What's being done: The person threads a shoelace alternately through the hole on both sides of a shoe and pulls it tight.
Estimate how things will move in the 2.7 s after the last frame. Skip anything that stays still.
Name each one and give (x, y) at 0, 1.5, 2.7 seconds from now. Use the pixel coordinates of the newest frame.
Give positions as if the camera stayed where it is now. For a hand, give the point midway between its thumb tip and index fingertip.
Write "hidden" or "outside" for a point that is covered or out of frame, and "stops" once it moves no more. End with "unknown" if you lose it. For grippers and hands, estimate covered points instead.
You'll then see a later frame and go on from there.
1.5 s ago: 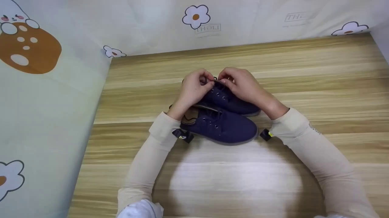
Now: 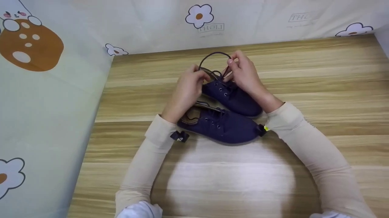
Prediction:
dark navy shoelace: (218, 67) (209, 66) (209, 65)
left hand: (205, 81) (199, 61) (202, 71)
right hand: (226, 64) (217, 71) (213, 68)

